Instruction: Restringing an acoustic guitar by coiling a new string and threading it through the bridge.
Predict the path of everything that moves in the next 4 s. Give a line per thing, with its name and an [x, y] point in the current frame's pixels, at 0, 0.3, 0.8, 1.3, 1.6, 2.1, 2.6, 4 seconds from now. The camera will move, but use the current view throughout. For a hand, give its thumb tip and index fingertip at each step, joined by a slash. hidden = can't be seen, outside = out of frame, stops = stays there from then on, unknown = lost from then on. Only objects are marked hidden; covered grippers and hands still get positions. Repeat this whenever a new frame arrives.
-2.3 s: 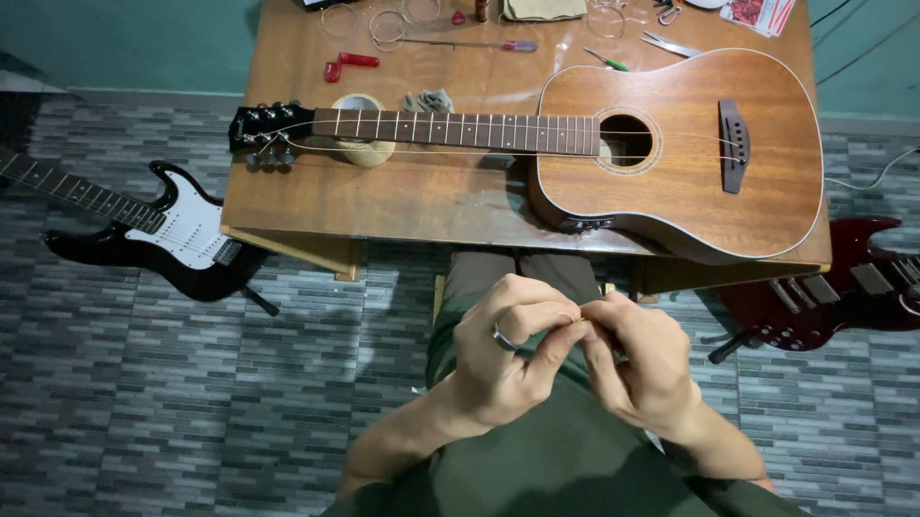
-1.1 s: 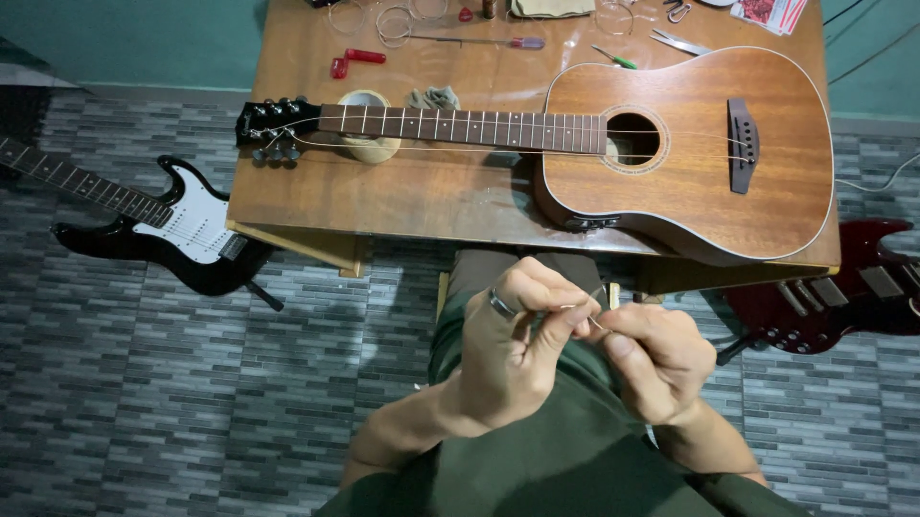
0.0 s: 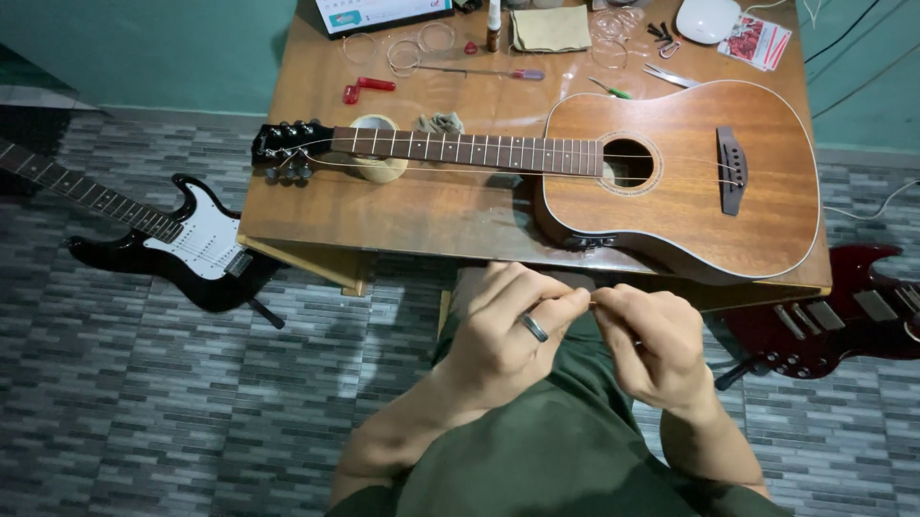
bronze guitar string: [592, 304] [587, 313] [585, 336] [585, 353] [578, 307] [586, 286] [586, 313] [614, 319]
left hand: [577, 298]/[591, 299] [581, 309]/[577, 316] [574, 326]/[566, 333] [577, 347]/[567, 345] [552, 313]/[534, 272] [567, 290]/[573, 288] [572, 308]/[570, 318] [589, 324]/[618, 320]
right hand: [598, 307]/[584, 302] [608, 319]/[585, 312] [600, 334]/[572, 337] [608, 371]/[580, 362] [626, 317]/[616, 314] [609, 289]/[597, 290] [601, 318]/[591, 311] [616, 338]/[626, 327]

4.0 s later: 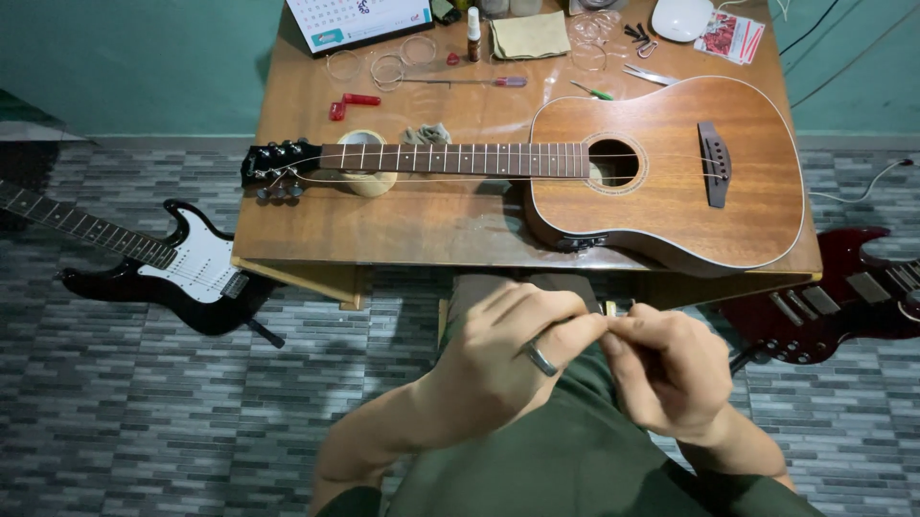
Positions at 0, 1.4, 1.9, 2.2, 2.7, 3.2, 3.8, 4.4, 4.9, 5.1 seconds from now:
bronze guitar string: [604, 316] [585, 305] [569, 337] [562, 314] [554, 291] [529, 318] [548, 285] [560, 313] [572, 312] [569, 305]
left hand: [578, 323]/[605, 318] [577, 303]/[587, 306] [562, 282]/[568, 296] [543, 256]/[553, 260] [548, 274]/[563, 269] [525, 264]/[534, 286] [545, 278]/[556, 333] [557, 278]/[553, 288] [552, 274]/[555, 304] [545, 270]/[549, 287]
right hand: [608, 335]/[617, 323] [588, 320]/[599, 333] [600, 303]/[610, 304] [614, 296]/[590, 271] [571, 246]/[570, 251] [534, 342]/[520, 327] [561, 288]/[557, 283] [584, 306]/[568, 308] [581, 304]/[553, 313] [583, 314]/[603, 280]

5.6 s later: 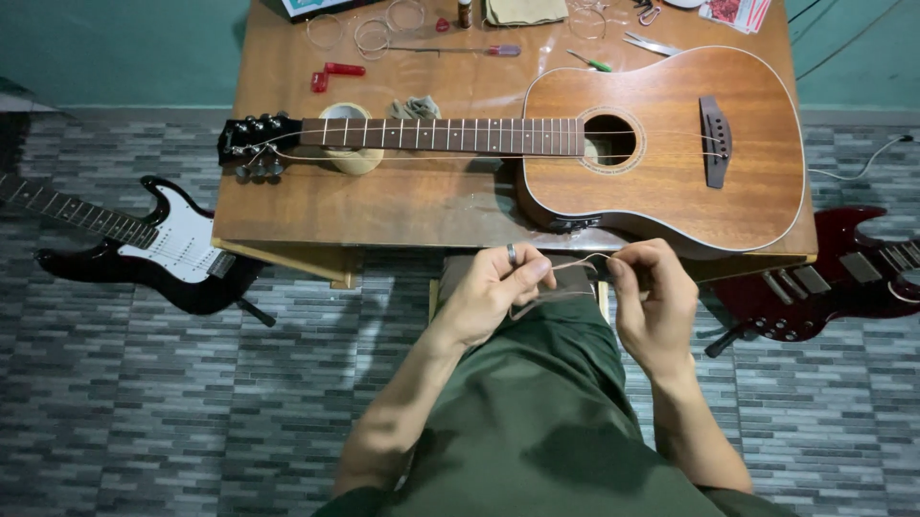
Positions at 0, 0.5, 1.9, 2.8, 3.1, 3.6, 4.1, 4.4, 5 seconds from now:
bronze guitar string: [572, 273] [554, 295] [535, 285] [563, 299] [550, 315] [563, 290] [551, 296] [555, 276] [554, 285]
left hand: [546, 261]/[552, 283] [536, 247]/[544, 266] [507, 242]/[522, 257] [557, 286]/[555, 294] [550, 300]/[552, 311] [559, 276]/[560, 293] [550, 265]/[550, 277] [543, 252]/[542, 263] [530, 249]/[542, 267]
right hand: [618, 258]/[617, 258] [566, 288]/[558, 284] [548, 247]/[537, 243] [567, 286]/[555, 287] [568, 314]/[555, 322] [569, 284]/[561, 292] [563, 281]/[561, 271] [577, 279]/[574, 276] [574, 266]/[562, 254]

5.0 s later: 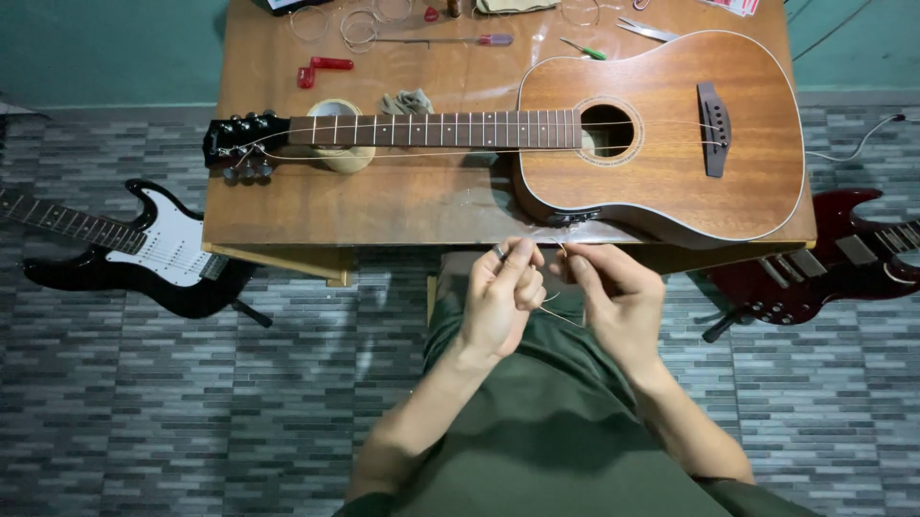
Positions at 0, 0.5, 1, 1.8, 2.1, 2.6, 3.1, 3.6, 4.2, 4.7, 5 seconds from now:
bronze guitar string: [553, 280] [549, 286] [554, 279] [544, 263] [501, 252] [541, 287] [550, 280] [555, 284] [557, 307] [570, 289] [556, 301]
left hand: [527, 243]/[541, 262] [546, 254]/[554, 259] [538, 254]/[557, 270] [520, 236]/[531, 260] [452, 214]/[469, 235] [532, 261]/[546, 265] [541, 267]/[555, 281] [545, 265]/[550, 260] [555, 292]/[559, 295] [560, 291]/[566, 325] [546, 274]/[555, 311]
right hand: [574, 260]/[561, 248] [557, 265]/[548, 258] [565, 254]/[562, 243] [570, 251]/[572, 223] [547, 286]/[538, 280] [568, 261]/[564, 256] [567, 269]/[576, 244] [564, 271]/[562, 260] [573, 279]/[571, 274] [586, 262]/[604, 250] [571, 274]/[555, 251]

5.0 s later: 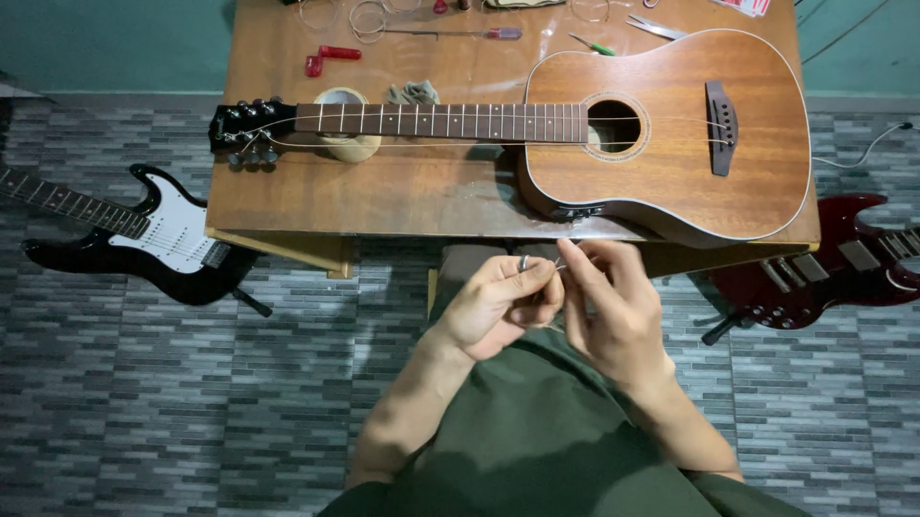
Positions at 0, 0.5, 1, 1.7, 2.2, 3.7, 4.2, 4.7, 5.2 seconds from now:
bronze guitar string: [559, 290] [555, 293] [556, 299] [564, 294] [545, 258] [528, 304] [539, 291] [531, 252] [522, 230]
left hand: [550, 264]/[558, 300] [537, 248]/[545, 285] [557, 253]/[560, 285] [565, 249]/[567, 285] [512, 223]/[510, 253] [530, 253]/[515, 292] [532, 252]/[526, 298] [502, 215]/[497, 244] [484, 196]/[493, 229]
right hand: [575, 264]/[560, 239] [557, 289]/[553, 274] [573, 246]/[577, 240] [587, 290]/[557, 256] [589, 245]/[584, 218] [547, 236]/[539, 238] [566, 291]/[534, 281] [573, 243]/[530, 246] [582, 242]/[577, 217]

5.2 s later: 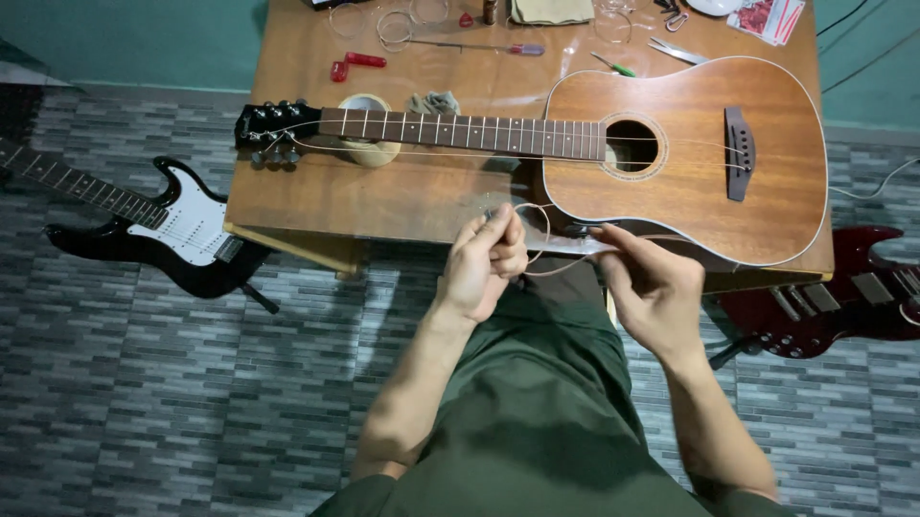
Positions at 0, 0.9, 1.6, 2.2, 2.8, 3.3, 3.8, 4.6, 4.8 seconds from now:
bronze guitar string: [540, 241] [550, 272] [547, 252] [559, 261] [555, 262] [570, 242] [566, 247] stops
left hand: [505, 205]/[511, 238] [550, 250]/[558, 264] [497, 249]/[504, 242] [555, 228]/[570, 215] [556, 232]/[561, 235] [572, 264]/[547, 258] [551, 238]/[559, 235] [576, 235]/[553, 193] [536, 223]/[554, 190]
right hand: [600, 257]/[596, 232] [571, 243]/[546, 234] [567, 242]/[564, 242] [567, 253]/[560, 250] [573, 253]/[568, 253] [596, 234]/[590, 236] [597, 233]/[586, 223] [606, 232]/[594, 207] [596, 240]/[586, 216]

